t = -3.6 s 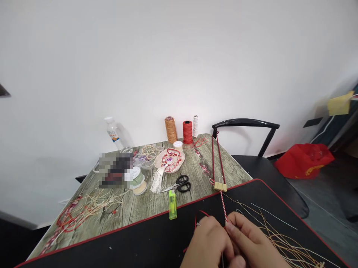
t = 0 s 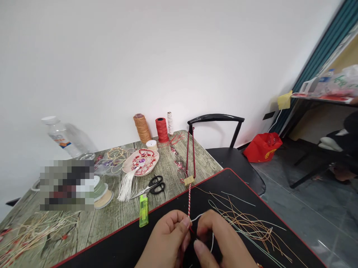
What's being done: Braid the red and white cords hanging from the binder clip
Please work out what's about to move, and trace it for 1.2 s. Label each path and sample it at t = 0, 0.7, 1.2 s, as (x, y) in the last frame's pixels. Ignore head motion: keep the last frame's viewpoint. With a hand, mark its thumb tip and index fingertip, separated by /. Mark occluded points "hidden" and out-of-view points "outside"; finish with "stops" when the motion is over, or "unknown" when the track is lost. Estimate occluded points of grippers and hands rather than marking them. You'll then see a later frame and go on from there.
left hand: (193, 214)/(186, 230) (198, 229)/(196, 231) (194, 233)/(197, 232)
right hand: (199, 251)/(198, 246) (195, 230)/(199, 236) (196, 230)/(198, 240)

